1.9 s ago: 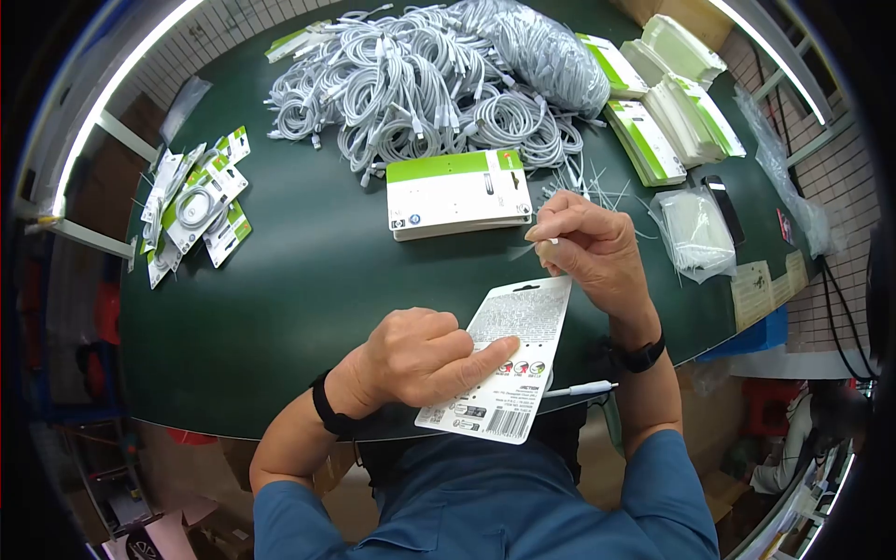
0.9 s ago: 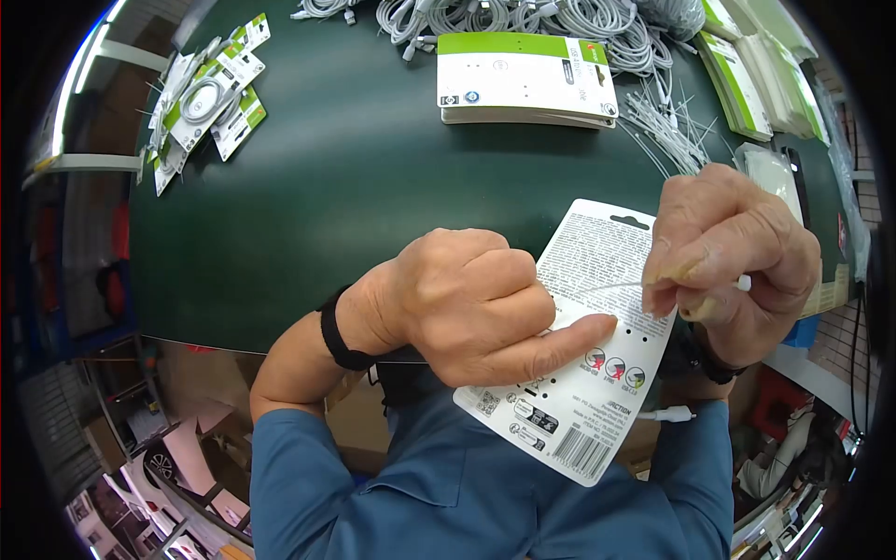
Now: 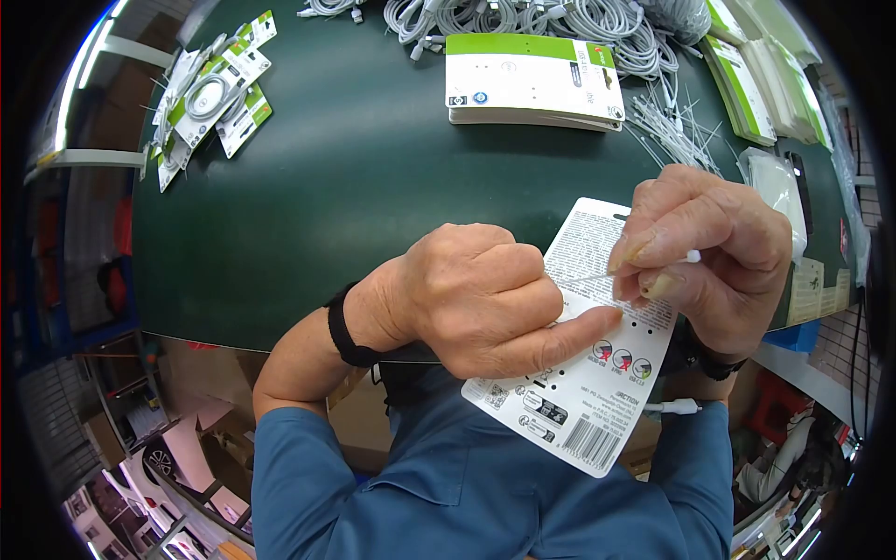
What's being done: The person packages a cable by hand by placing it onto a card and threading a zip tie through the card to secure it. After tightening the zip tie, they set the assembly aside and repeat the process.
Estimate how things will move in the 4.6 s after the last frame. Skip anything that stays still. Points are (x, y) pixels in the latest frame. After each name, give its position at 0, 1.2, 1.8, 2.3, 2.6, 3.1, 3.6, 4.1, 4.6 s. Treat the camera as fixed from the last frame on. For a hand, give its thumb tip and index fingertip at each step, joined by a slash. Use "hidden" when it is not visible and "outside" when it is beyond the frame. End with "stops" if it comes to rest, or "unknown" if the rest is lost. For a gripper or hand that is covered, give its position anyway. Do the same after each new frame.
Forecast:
green and white packaging card: (580, 336) (528, 100) (530, 75) (524, 79) (532, 94) (533, 99) (529, 82) (535, 84) (546, 89)
coiled white USB cable: (664, 406) (547, 108) (537, 78) (534, 87) (545, 93) (552, 98) (551, 87) (557, 89) (563, 96)
white zip tie: (619, 273) (533, 210) (531, 161) (537, 215) (566, 180) (555, 173) (552, 230) (561, 246) (564, 250)
left hand: (554, 326)/(610, 312) (533, 123)/(521, 104) (521, 88)/(499, 58) (519, 95)/(500, 73) (523, 112)/(497, 70) (525, 112)/(523, 98) (520, 95)/(504, 68) (525, 96)/(508, 69) (534, 105)/(522, 89)
right hand: (645, 287)/(632, 255) (680, 154)/(701, 134) (548, 177)/(546, 164) (538, 199)/(536, 191) (551, 163)/(546, 146) (541, 170)/(555, 161) (549, 194)/(549, 177) (536, 207)/(547, 195) (535, 212)/(545, 201)

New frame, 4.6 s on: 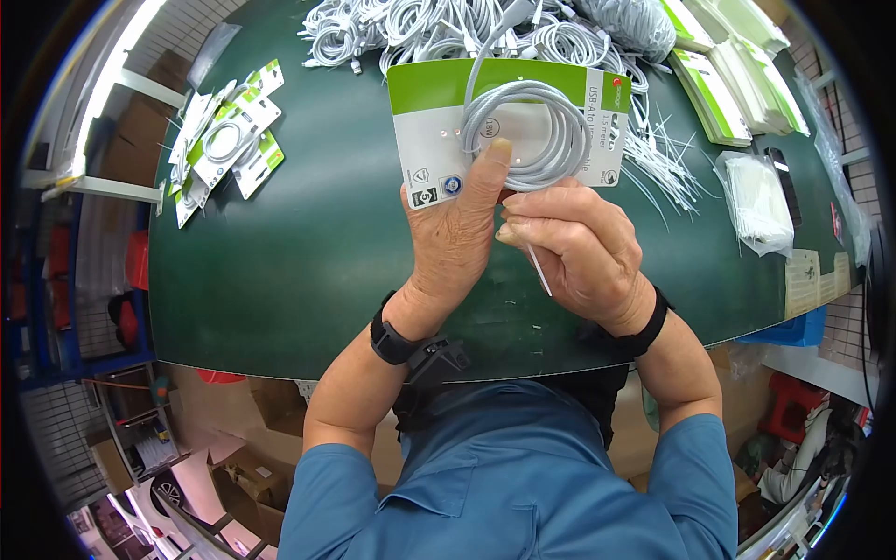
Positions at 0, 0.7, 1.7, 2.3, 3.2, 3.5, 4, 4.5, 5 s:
green and white packaging card: (511, 130) (530, 142) (526, 140) (514, 136) (529, 147) (506, 135) (469, 129) (557, 205) (636, 318)
coiled white USB cable: (525, 134) (541, 142) (543, 152) (533, 148) (546, 155) (503, 147) (459, 124) (528, 219) (616, 334)
white zip tie: (536, 263) (561, 159) (541, 206) (536, 213) (538, 207) hidden hidden hidden hidden
left hand: (501, 146)/(493, 132) (523, 154)/(524, 143) (523, 162)/(523, 151) (517, 163)/(514, 147) (535, 183)/(529, 162) (485, 183)/(492, 160) (459, 158)/(464, 131) (526, 216)/(525, 194) (607, 322)/(627, 301)
right hand: (511, 235)/(515, 223) (542, 169)/(573, 169) (549, 207)/(547, 196) (543, 200)/(543, 197) (546, 198)/(546, 191) (544, 202)/(556, 204) (540, 207)/(543, 201) (737, 230)/(722, 225) (677, 391)/(657, 373)

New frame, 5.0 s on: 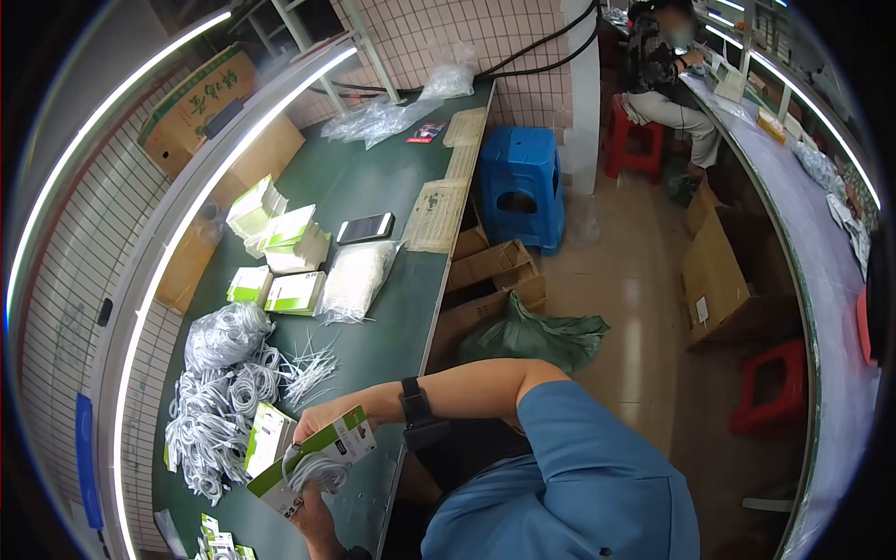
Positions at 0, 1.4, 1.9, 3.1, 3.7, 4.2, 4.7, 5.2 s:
green and white packaging card: (314, 459) (289, 500) (273, 474) (256, 473) (260, 478) stops
coiled white USB cable: (318, 472) (316, 509) (282, 482) (259, 477) (262, 471) stops
left hand: (302, 476)/(296, 465) (282, 490)/(279, 496) (279, 481)/(268, 476) (260, 486)/(263, 480) (263, 482)/(266, 471) (270, 483)/(268, 473) (269, 481)/(260, 471) (277, 480)/(268, 472)
right hand: (307, 466)/(307, 469) (259, 477)/(261, 472) (259, 461)/(262, 460) (289, 488)/(281, 483) (286, 476)/(285, 472) (285, 481)/(282, 474) (271, 468)/(269, 462) (264, 459)/(256, 455)

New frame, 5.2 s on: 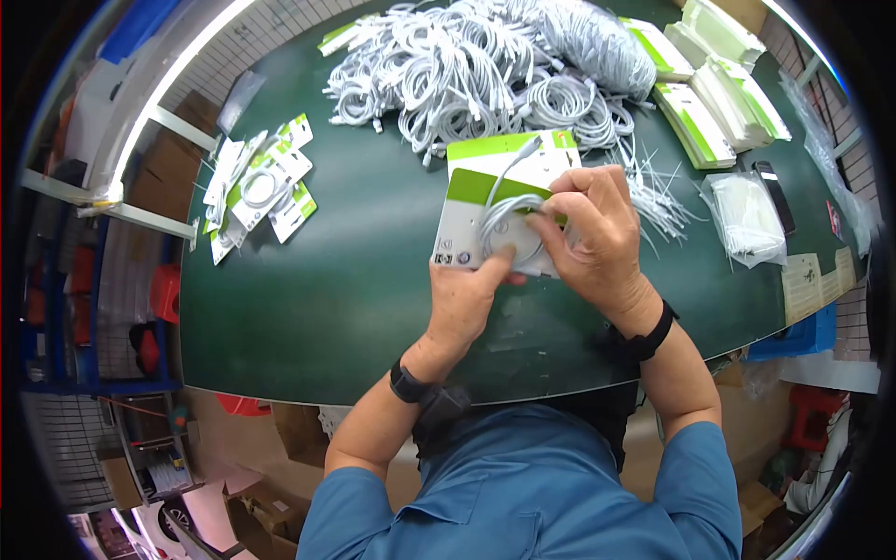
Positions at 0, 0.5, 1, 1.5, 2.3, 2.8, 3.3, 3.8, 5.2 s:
green and white packaging card: (511, 225) (502, 225) (513, 228) (514, 259) (517, 237) (524, 230) (523, 227) (527, 227) (554, 246)
coiled white USB cable: (518, 231) (517, 233) (520, 232) (512, 270) (521, 252) (528, 245) (526, 242) (529, 239) (550, 254)
white zip tie: hidden hidden hidden hidden (511, 219) (516, 214) (515, 212) (513, 210) (543, 217)
left hand: (512, 246)/(504, 217) (512, 248)/(500, 218) (487, 248)/(477, 220) (492, 272)/(493, 218) (497, 245)/(508, 224) (506, 240)/(511, 230) (503, 236)/(506, 230) (499, 236)/(505, 231) (519, 251)/(524, 245)
right hand: (544, 217)/(555, 209) (547, 211)/(557, 194) (545, 211)/(552, 197) (530, 248)/(533, 236) (529, 243)/(533, 230) (543, 235)/(548, 226) (545, 235)/(556, 231) (574, 198)/(580, 187) (618, 203)/(627, 201)

